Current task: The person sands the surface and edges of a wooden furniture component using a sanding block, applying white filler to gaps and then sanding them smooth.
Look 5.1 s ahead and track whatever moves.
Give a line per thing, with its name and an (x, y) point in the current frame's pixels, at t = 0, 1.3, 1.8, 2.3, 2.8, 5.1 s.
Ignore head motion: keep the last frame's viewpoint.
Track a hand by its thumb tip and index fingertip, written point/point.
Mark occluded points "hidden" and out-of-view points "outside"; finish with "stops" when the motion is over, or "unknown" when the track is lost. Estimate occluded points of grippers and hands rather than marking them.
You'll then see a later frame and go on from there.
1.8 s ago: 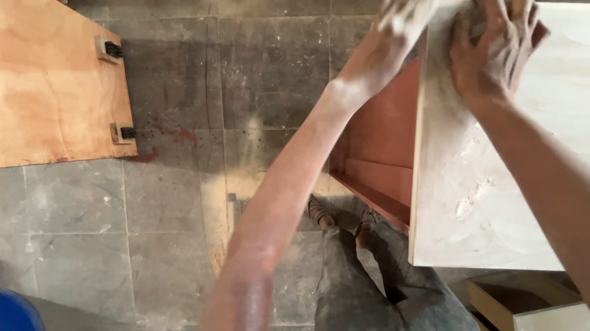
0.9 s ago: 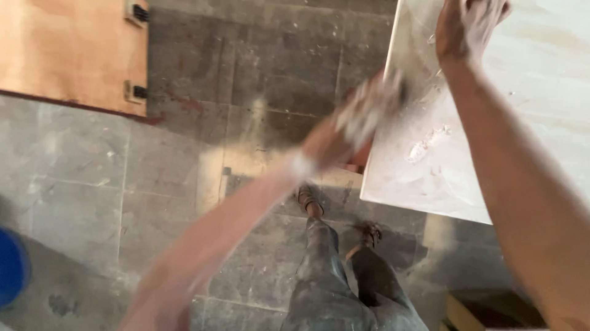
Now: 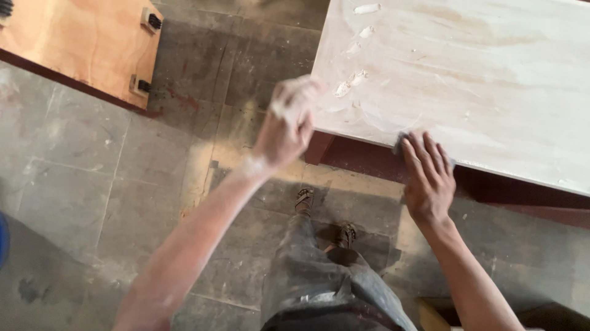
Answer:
dark gray sanding block: (417, 150) hidden hidden hidden (319, 270) outside
left hand: (309, 106)/(330, 99) (320, 255)/(324, 251) (310, 264)/(312, 262) (272, 211)/(270, 201) (304, 263)/(319, 253) unknown
right hand: (417, 160)/(397, 135) (363, 268)/(371, 261) (331, 283)/(340, 272) (300, 257)/(306, 248) (319, 279)/(331, 248) outside

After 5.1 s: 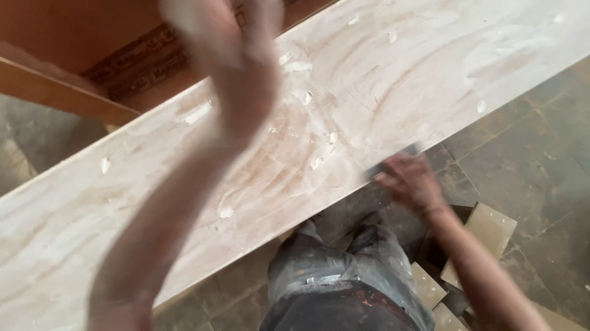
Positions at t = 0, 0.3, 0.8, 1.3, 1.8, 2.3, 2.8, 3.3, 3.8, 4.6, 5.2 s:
dark gray sanding block: (394, 161) (438, 118) (530, 31) (450, 98) outside outside outside outside outside outside outside
right hand: (393, 190)/(375, 175) (414, 139)/(416, 123) (504, 63)/(508, 37) (453, 123)/(445, 98) (566, 22)/outside outside outside outside outside outside outside

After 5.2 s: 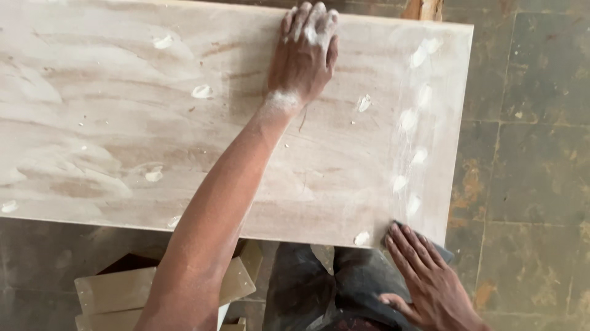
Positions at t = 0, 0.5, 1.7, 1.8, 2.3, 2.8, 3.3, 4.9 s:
dark gray sanding block: (420, 242) (417, 237) (406, 220) (448, 36) (440, 85) (419, 111) (403, 142) (419, 234)
right hand: (382, 278)/(387, 218) (375, 271)/(385, 216) (383, 258)/(378, 211) (411, 97)/(419, 53) (412, 117)/(423, 75) (392, 168)/(392, 115) (379, 174)/(384, 127) (382, 262)/(388, 211)

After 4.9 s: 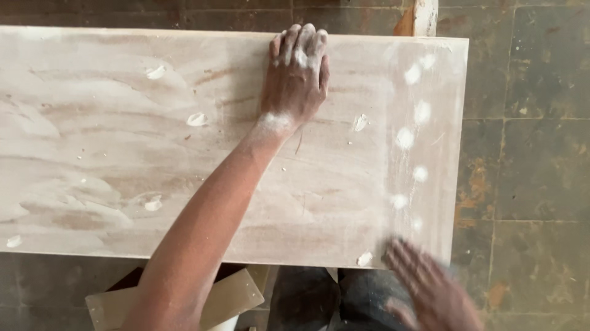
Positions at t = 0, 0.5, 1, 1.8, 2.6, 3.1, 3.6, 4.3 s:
dark gray sanding block: (418, 257) (423, 267) (413, 252) hidden (412, 250) (425, 260) (411, 254) (402, 124)
left hand: (324, 55)/(320, 31) (329, 59)/(316, 32) (323, 47)/(313, 25) (330, 44)/(319, 28) (324, 49)/(316, 25) (322, 56)/(317, 35) unknown
right hand: (382, 286)/(386, 234) (379, 302)/(389, 242) (374, 304)/(394, 243) (398, 88)/(407, 55) (374, 278)/(387, 221) (382, 277)/(397, 223) (371, 281)/(380, 227) (379, 180)/(389, 124)

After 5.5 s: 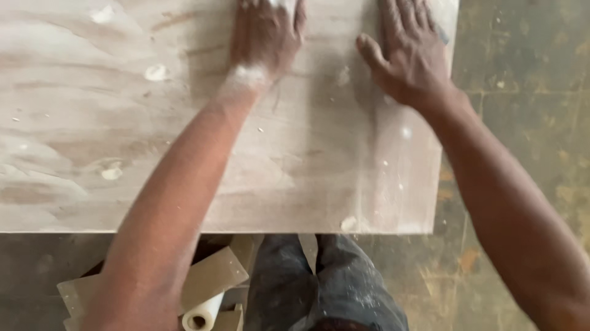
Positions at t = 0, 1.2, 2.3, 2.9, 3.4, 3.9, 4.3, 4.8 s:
dark gray sanding block: (426, 25) (424, 58) (431, 61) (437, 20) (407, 199) (472, 138) (463, 101) (421, 83)
left hand: (301, 8)/(286, 1) outside (292, 5)/outside outside/(286, 4) (329, 35)/(327, 3) (352, 222)/(349, 188) (345, 212)/(352, 204) (361, 225)/(357, 200)
right hand: (363, 62)/(386, 16) (387, 111)/(405, 59) (399, 94)/(425, 49) (390, 61)/(404, 29) (400, 219)/(380, 183) (462, 173)/(492, 116) (458, 151)/(470, 93) (431, 134)/(425, 84)

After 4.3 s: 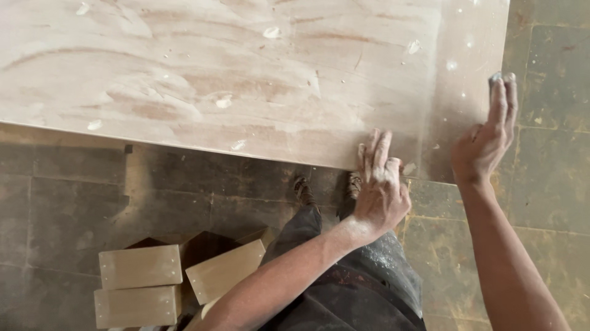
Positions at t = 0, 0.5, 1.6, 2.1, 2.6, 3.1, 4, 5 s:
dark gray sanding block: (495, 87) (461, 71) (450, 75) (406, 140) (227, 118) (203, 115) (301, 135) (262, 138)
left hand: (389, 177)/(396, 170) (404, 188)/(402, 167) (429, 196)/(438, 204) (405, 136)/(386, 101) (279, 142)/(266, 105) (260, 137)/(263, 121) (342, 172)/(334, 139) (343, 169)/(334, 144)
right hand: (491, 132)/(501, 80) (467, 116)/(465, 70) (461, 119)/(453, 78) (428, 144)/(416, 108) (449, 59)/(453, 34) (470, 61)/(468, 37) (459, 46)/(477, 18) (467, 39)/(489, 21)

